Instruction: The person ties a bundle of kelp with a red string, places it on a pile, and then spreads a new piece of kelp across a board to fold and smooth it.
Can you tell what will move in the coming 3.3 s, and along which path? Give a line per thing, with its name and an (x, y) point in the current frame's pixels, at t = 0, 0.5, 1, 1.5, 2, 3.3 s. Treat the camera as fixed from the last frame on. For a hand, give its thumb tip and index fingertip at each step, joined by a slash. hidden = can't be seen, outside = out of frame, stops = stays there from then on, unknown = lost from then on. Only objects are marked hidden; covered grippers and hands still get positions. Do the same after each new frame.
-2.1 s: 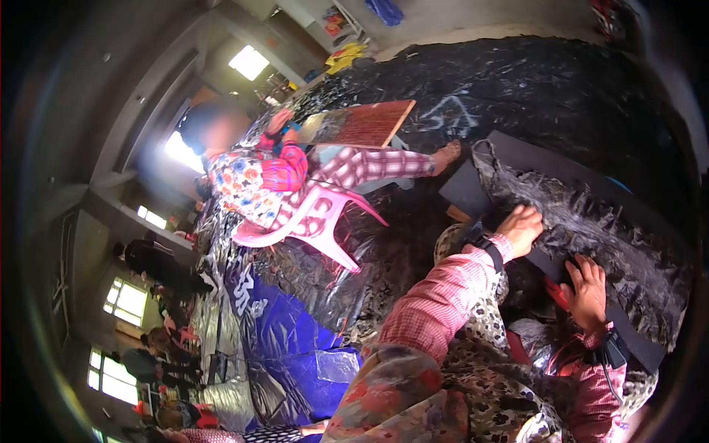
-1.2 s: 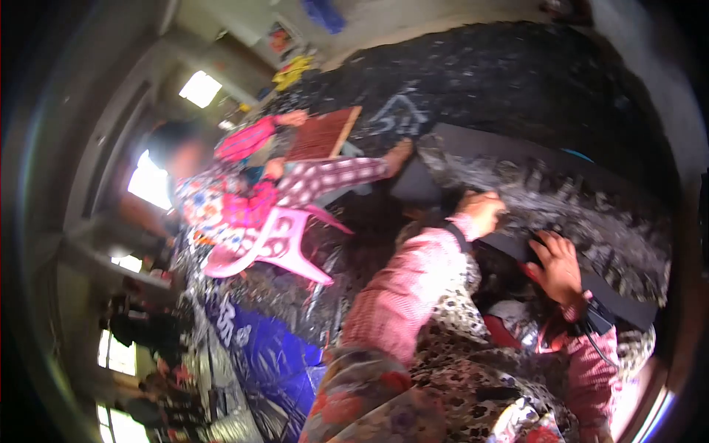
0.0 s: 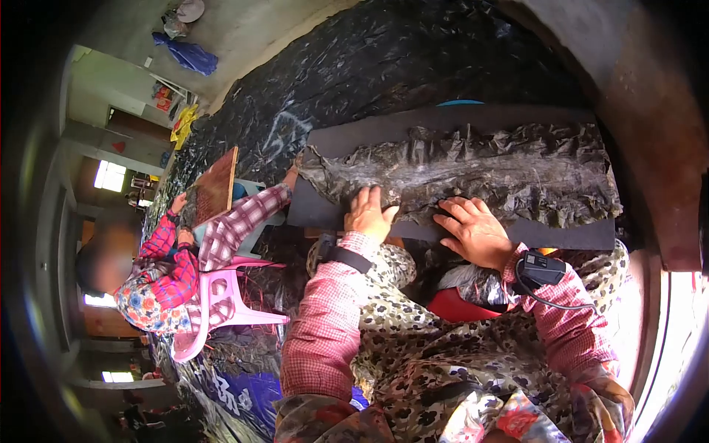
long dried kelp sheet: (463, 175) (471, 169) (495, 166) (497, 163) (472, 171) (448, 174)
left hand: (393, 208)/(376, 188) (400, 212)/(393, 182) (454, 203)/(457, 176) (453, 212)/(458, 191) (370, 193)/(370, 175) (474, 216)/(470, 194)

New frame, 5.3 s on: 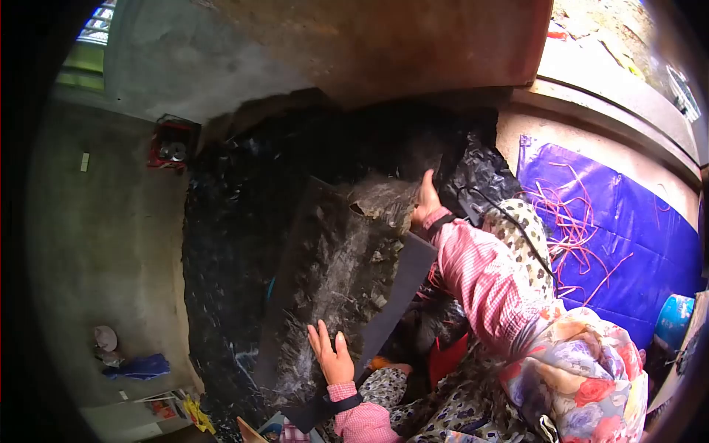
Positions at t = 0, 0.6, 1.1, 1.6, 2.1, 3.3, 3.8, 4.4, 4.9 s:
long dried kelp sheet: (341, 277) (343, 267) (322, 299) (333, 297) (327, 301) (340, 285) (343, 281) (320, 306) (313, 324)
left hand: (339, 335)/(319, 321) (339, 336)/(320, 323) (281, 377)/(290, 357) (284, 360)/(288, 352) (282, 349)/(293, 347) (318, 226)/(313, 231) (317, 211)/(313, 216) (258, 290)/(253, 283) (295, 360)/(289, 352)
right hand: (429, 165)/(387, 178) (401, 47)/(368, 63) (337, 368)/(315, 346) (352, 216)/(350, 198) (354, 276)/(337, 262) (389, 249)/(389, 244) (394, 247)/(395, 240) (376, 263)/(361, 241) (364, 294)/(346, 274)

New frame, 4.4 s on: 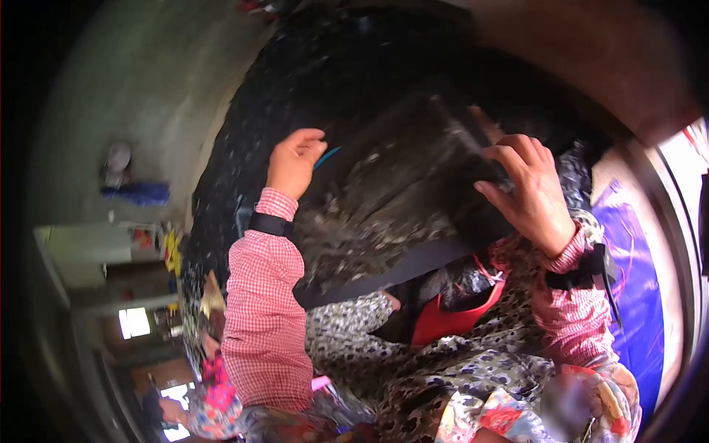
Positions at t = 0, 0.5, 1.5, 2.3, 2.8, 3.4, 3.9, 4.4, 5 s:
long dried kelp sheet: (382, 199) (361, 215) (352, 221) (386, 204) (423, 192) (434, 185) (392, 188) (364, 215) (350, 236)
left hand: (323, 147)/(321, 138) (312, 243)/(312, 232) (291, 282)/(291, 268) (323, 213)/(325, 200) (439, 122)/(431, 120) (450, 102)/(445, 98) (450, 167)/(446, 128) (331, 249)/(318, 226) (271, 356)/(270, 350)
right hand: (490, 191)/(492, 159) (449, 215)/(444, 182) (443, 213)/(442, 183) (504, 141)/(507, 130) (508, 197)/(509, 172) (531, 167)/(529, 158) (482, 184)/(481, 166) (460, 191)/(456, 166) (425, 213)/(419, 195)

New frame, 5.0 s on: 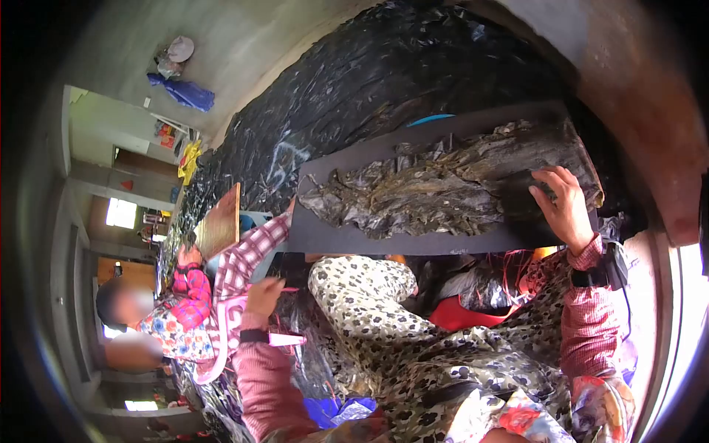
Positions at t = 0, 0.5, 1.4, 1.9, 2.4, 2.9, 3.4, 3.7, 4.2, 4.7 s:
long dried kelp sheet: (454, 188) (449, 186) (446, 188) (448, 187) (457, 192) (453, 185) (483, 176) (486, 175) stops
left hand: (284, 287)/(282, 281) (343, 195)/(348, 186) (349, 201)/(348, 190) (343, 199)/(350, 194) (327, 193)/(323, 205) (325, 177)/(315, 167) (430, 194)/(422, 171) (412, 175)/(409, 167) (425, 182)/(422, 168) (425, 184)/(422, 167)
right hand: (536, 192)/(538, 176) (511, 193)/(511, 184) (503, 194)/(502, 183) (502, 194)/(501, 183) (501, 195)/(501, 183) (504, 200)/(504, 186) stops

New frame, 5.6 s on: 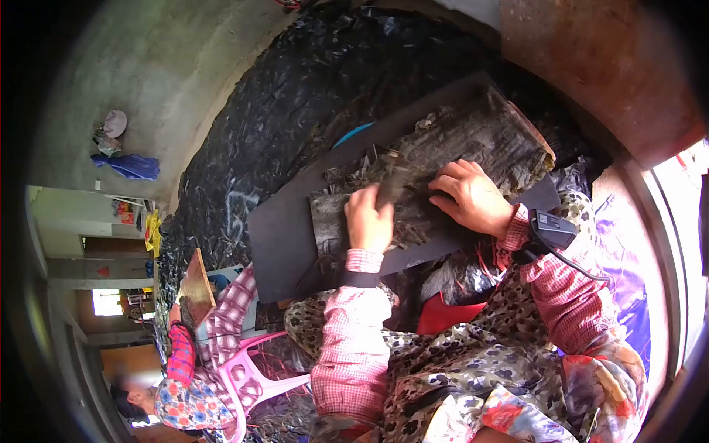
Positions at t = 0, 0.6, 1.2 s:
left hand: (382, 203)/(371, 185) (311, 237)/(304, 236) (327, 238)/(310, 228)
right hand: (438, 202)/(435, 188) (421, 211)/(410, 191) (432, 178)/(425, 172)

